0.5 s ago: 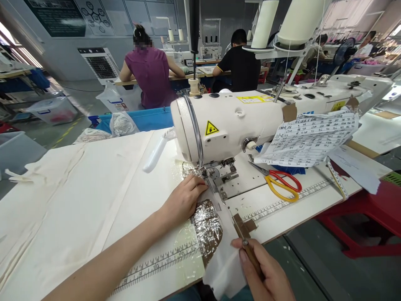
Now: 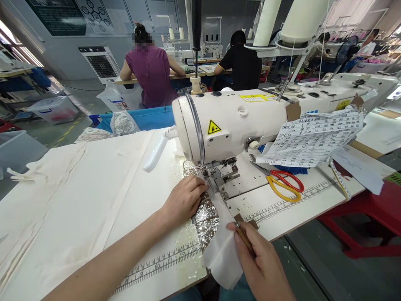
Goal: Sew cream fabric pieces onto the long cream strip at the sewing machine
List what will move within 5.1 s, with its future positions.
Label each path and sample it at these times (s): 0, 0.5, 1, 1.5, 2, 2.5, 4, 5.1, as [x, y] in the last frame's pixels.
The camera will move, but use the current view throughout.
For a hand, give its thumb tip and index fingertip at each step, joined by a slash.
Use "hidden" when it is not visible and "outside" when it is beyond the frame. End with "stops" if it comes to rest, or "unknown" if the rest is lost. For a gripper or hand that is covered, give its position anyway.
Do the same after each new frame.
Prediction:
wooden-handled awl: [239, 228] [231, 215] [226, 207] [191, 228] [225, 202] [216, 195] stops
sheer cream fabric piece: [224, 246] [218, 234] [214, 227] [195, 237] [209, 215] [206, 210] stops
left hand: [199, 190]/[209, 187] [202, 194]/[211, 190] [201, 193]/[208, 184] [207, 186]/[207, 188] [203, 178]/[203, 183] [204, 177]/[203, 183] [205, 179]/[202, 182] [201, 180]/[203, 180]
right hand: [236, 233]/[226, 225] [231, 221]/[221, 217] [228, 213]/[219, 210] [203, 238]/[185, 226] [228, 209]/[222, 197] [223, 204]/[216, 193] [221, 204]/[214, 192] [220, 204]/[215, 192]

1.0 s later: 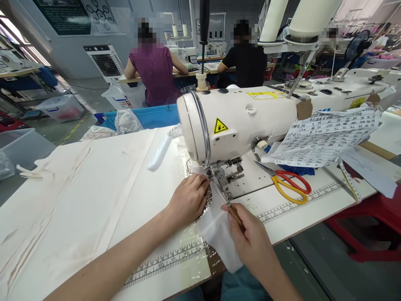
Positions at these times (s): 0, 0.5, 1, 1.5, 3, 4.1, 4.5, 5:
wooden-handled awl: [230, 207] [196, 229] [229, 202] [220, 195] [219, 195] [219, 194] [217, 194] [239, 237]
sheer cream fabric piece: [218, 227] [198, 237] [213, 215] [209, 210] [209, 209] [208, 210] [206, 209] [220, 234]
left hand: [204, 192]/[211, 183] [210, 185]/[210, 187] [207, 178]/[207, 183] [207, 177]/[207, 182] [208, 178]/[205, 182] [204, 179]/[206, 180] [203, 178]/[205, 182] [205, 190]/[215, 188]
right hand: [232, 213]/[223, 210] [208, 240]/[190, 227] [232, 210]/[226, 197] [227, 204]/[219, 193] [224, 204]/[218, 192] [223, 204]/[218, 192] [225, 203]/[218, 191] [247, 247]/[236, 235]

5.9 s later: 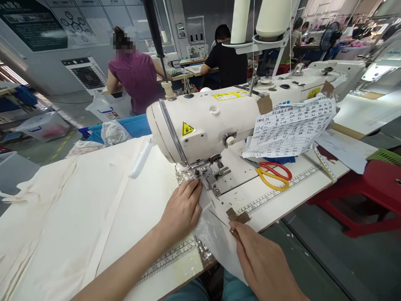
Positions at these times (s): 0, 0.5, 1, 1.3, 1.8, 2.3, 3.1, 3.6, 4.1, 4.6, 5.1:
wooden-handled awl: [232, 231] [225, 223] [218, 218] [213, 212] [211, 209] [223, 211] [242, 204] [242, 204] [236, 201] [204, 212] [202, 195]
sheer cream fabric piece: [216, 232] [215, 228] [212, 222] [208, 217] [200, 212] [208, 211] [185, 180] [182, 177] [181, 172] [179, 168] [180, 168]
left hand: [198, 199]/[206, 184] [201, 204]/[205, 186] [202, 207]/[206, 190] [198, 199]/[202, 185] [188, 190]/[195, 180] [202, 200]/[204, 186] [205, 207]/[206, 190] [206, 208]/[207, 191] [201, 198]/[201, 184] [196, 196]/[199, 186] [194, 195]/[198, 184]
right hand: [241, 240]/[228, 225] [235, 229]/[223, 217] [228, 227]/[216, 215] [222, 218]/[212, 208] [216, 217]/[207, 206] [229, 217]/[218, 207] [238, 209]/[231, 204] [237, 209]/[232, 205] [233, 208]/[232, 195] [202, 213]/[197, 207] [206, 208]/[202, 198]

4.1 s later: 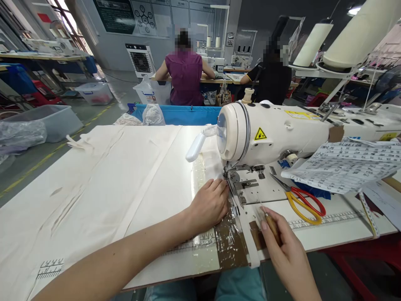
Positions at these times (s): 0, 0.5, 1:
wooden-handled awl: [266, 217] [232, 214] [230, 198]
left hand: [228, 200]/[229, 187] [223, 196]/[226, 188] [221, 194]/[225, 186]
right hand: [263, 222]/[260, 209] [231, 215]/[225, 207] [233, 211]/[229, 200]

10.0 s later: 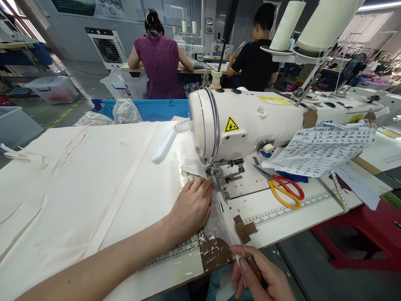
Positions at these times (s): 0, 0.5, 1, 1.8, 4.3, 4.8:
wooden-handled awl: hidden hidden [243, 253] [219, 194] hidden hidden
sheer cream fabric piece: [222, 230] [228, 229] [223, 239] [211, 200] [235, 237] [226, 232]
left hand: [208, 200]/[213, 188] [206, 193]/[212, 184] [206, 179]/[207, 181] [209, 178]/[208, 182] [203, 196]/[214, 188] [198, 191]/[212, 184]

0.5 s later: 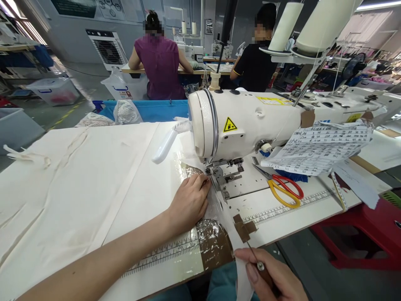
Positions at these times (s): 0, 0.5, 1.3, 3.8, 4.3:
wooden-handled awl: hidden [242, 250] [218, 193] hidden hidden
sheer cream fabric piece: [228, 227] [222, 238] [210, 199] [235, 236] [226, 231]
left hand: [206, 193]/[212, 184] [205, 178]/[207, 181] [209, 177]/[207, 181] [203, 196]/[214, 188] [198, 191]/[211, 183]

